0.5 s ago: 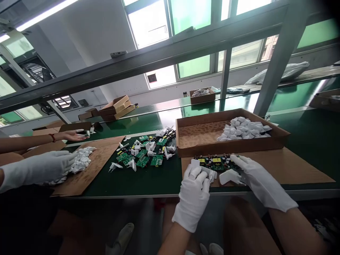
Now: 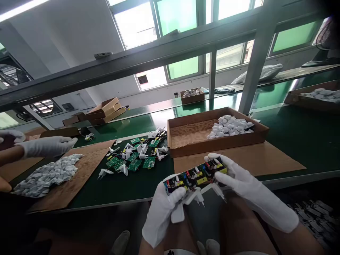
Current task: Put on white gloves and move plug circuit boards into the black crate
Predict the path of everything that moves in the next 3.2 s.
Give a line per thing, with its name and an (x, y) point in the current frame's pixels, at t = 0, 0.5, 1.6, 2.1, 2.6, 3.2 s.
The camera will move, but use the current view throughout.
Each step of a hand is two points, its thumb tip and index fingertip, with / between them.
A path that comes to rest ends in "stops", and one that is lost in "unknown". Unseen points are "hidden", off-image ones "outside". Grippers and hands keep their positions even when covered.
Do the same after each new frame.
short strip of three plug circuit boards: (195, 178) (191, 193) (137, 203) (142, 206) (137, 210) (144, 207)
left hand: (185, 186)/(183, 178) (177, 198)/(175, 187) (136, 209)/(137, 200) (135, 215)/(136, 206) (131, 224)/(135, 206) (139, 212)/(141, 202)
right hand: (215, 170)/(209, 158) (207, 183)/(205, 175) (145, 176)/(143, 171) (142, 206)/(142, 195) (139, 215)/(136, 205) (151, 204)/(151, 192)

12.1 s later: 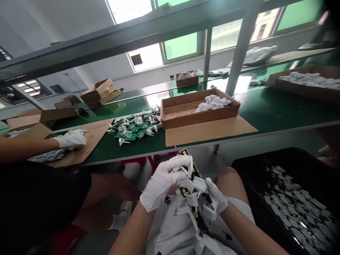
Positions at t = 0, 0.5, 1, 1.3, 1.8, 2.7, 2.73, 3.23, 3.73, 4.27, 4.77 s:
green circuit board strip with white plugs: (192, 177) (185, 162) (181, 122) (178, 123) (186, 131) (183, 129) (183, 129) (174, 124) (164, 114) (130, 121) (131, 131)
green circuit board strip with white plugs: (197, 209) (184, 187) (189, 124) (182, 122) (165, 132) stops
left hand: (188, 175)/(192, 162) (176, 151)/(179, 139) (169, 120)/(163, 114) (169, 125)/(160, 118) (165, 130)/(161, 131) (175, 129)/(172, 128) (175, 129)/(172, 128) (164, 123)/(165, 121) (140, 125)/(137, 123) (127, 129)/(129, 132) (100, 140)/(97, 135)
right hand: (204, 176)/(189, 188) (203, 162)/(191, 159) (197, 140)/(209, 124) (193, 128)/(205, 117) (198, 132)/(199, 126) (189, 129)/(194, 128) (189, 129)/(194, 128) (186, 123)/(190, 122) (163, 110)/(163, 111) (129, 119)/(128, 116) (135, 133)/(130, 131)

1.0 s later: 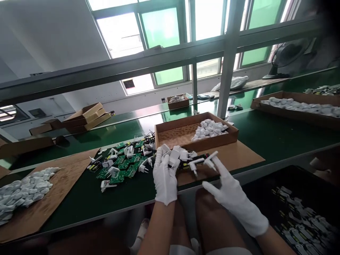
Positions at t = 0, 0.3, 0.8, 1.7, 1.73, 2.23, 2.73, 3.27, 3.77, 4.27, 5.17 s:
green circuit board strip with white plugs: (183, 157) (178, 157) (189, 167) (185, 165) (185, 165) (176, 164) (163, 152) (119, 167) (119, 174) (127, 205) hidden
green circuit board strip with white plugs: (194, 162) (184, 160) (165, 175) stops
left hand: (169, 157)/(160, 148) (168, 163)/(157, 152) (164, 168)/(158, 168) (177, 168)/(172, 165) (177, 168)/(172, 164) (163, 165)/(164, 159) (132, 166)/(129, 162) (114, 176)/(117, 177) (75, 192)/(71, 183) (90, 192)/(82, 179) (124, 188)/(127, 178)
right hand: (206, 181)/(214, 157) (197, 163)/(207, 147) (204, 167)/(203, 159) (193, 165)/(197, 162) (194, 165)/(197, 162) (191, 162)/(194, 158) (162, 148)/(161, 149) (117, 166)/(116, 160) (125, 177)/(119, 174) (133, 208)/(117, 205) (132, 214)/(135, 183)

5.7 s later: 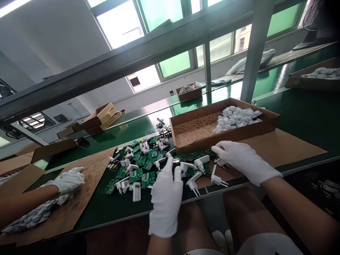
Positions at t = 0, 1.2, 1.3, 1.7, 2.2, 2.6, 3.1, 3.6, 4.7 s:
green circuit board strip with white plugs: (198, 161) (204, 171) (203, 169) (207, 175) (203, 171) (200, 170) (204, 173) (195, 172) (195, 172)
left hand: (176, 167)/(170, 158) (187, 164)/(186, 161) (183, 162)/(184, 161) (181, 165)/(184, 163) (188, 170)/(187, 168) (180, 167)/(178, 166) (188, 172)/(187, 168) (80, 202)/(88, 193) (100, 174)/(106, 176)
right hand: (215, 149)/(219, 153) (214, 152)/(210, 152) (213, 153)/(210, 155) (221, 164)/(215, 165) (209, 158)/(213, 162) (218, 162)/(209, 150) (201, 170)/(205, 171) (219, 169)/(208, 145) (140, 137)/(144, 140)

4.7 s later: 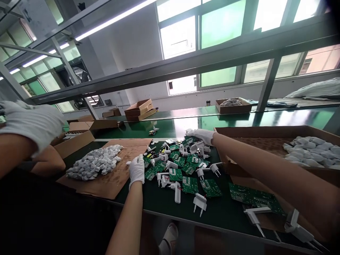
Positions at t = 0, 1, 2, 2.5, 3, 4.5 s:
green circuit board strip with white plugs: (256, 198) (256, 198) (336, 213) (257, 200) hidden hidden
left hand: (142, 157)/(144, 160) (207, 177)/(197, 171) (294, 188)/(294, 194) unknown
right hand: (186, 135)/(188, 139) (268, 186)/(273, 189) outside/(338, 197) (273, 193)/(267, 198) (220, 182)/(223, 185) (300, 176)/(303, 169)

